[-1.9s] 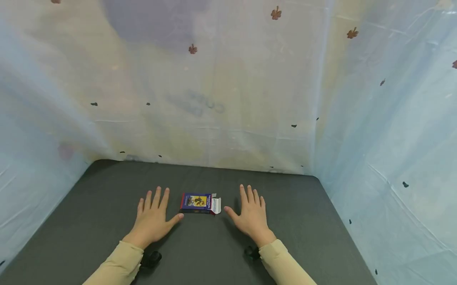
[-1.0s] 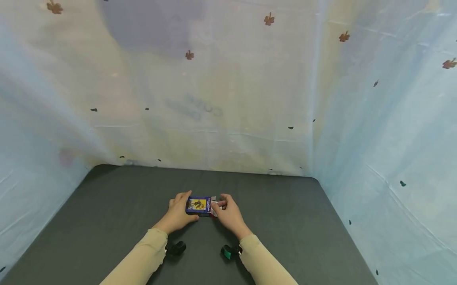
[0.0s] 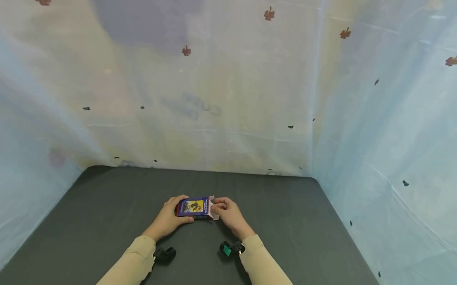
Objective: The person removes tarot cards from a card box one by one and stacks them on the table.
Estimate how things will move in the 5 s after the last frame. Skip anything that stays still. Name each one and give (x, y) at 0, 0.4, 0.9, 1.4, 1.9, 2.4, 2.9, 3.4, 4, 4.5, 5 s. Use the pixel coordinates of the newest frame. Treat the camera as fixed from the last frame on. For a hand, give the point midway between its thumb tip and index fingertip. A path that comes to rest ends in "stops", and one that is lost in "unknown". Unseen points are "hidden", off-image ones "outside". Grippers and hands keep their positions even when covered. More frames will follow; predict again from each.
right hand: (210, 205) (206, 208) (205, 210) (207, 210) (208, 207) (216, 204) (220, 203) (216, 205) (211, 204) stops

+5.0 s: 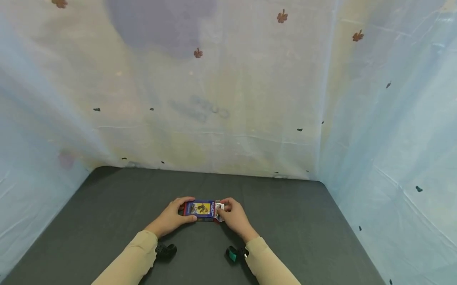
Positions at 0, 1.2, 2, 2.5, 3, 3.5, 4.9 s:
yellow tarot card: (219, 210) (232, 210) (247, 211) (247, 211) (250, 212) (255, 214) (267, 214)
right hand: (215, 208) (239, 205) (254, 209) (251, 212) (253, 217) (257, 218) (270, 218)

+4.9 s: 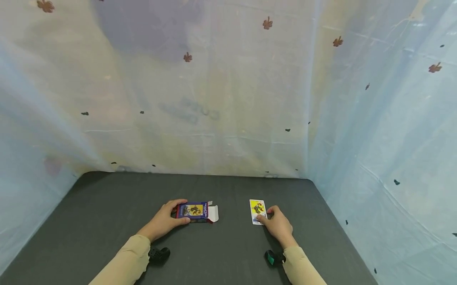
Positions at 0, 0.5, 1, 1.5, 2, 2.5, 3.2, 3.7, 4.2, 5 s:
right hand: (261, 216) (263, 209) (236, 200) (219, 202) (212, 205) (209, 209) (207, 213) (208, 216) (210, 219) (209, 215)

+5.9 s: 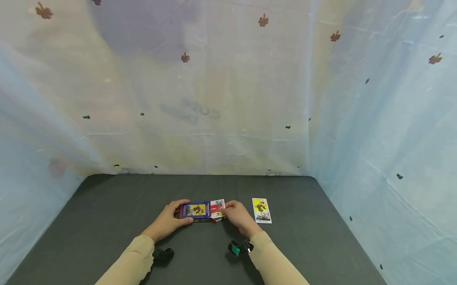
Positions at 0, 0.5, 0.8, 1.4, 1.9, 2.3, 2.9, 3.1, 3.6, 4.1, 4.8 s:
tarot card with red-robed figure: (217, 208) (220, 209) (220, 209) (220, 210) (222, 212) (223, 213) (224, 216) (223, 216) (224, 216) (239, 205) (263, 203)
right hand: (219, 211) (223, 208) (223, 207) (223, 208) (224, 210) (226, 211) (225, 214) (225, 214) (228, 213) (242, 206) (266, 204)

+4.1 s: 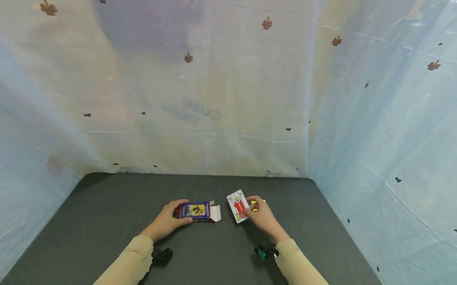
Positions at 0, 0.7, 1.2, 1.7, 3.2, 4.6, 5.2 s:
tarot card with red-robed figure: (239, 206) (263, 204) (263, 208) (262, 210) stops
right hand: (242, 207) (265, 205) (266, 210) (265, 213) (264, 215) (233, 205) (216, 208)

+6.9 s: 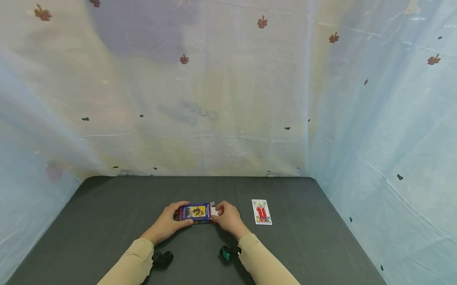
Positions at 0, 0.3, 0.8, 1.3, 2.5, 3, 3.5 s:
right hand: (210, 215) (211, 216) (210, 219) (213, 217) (217, 213) (219, 211) (225, 210)

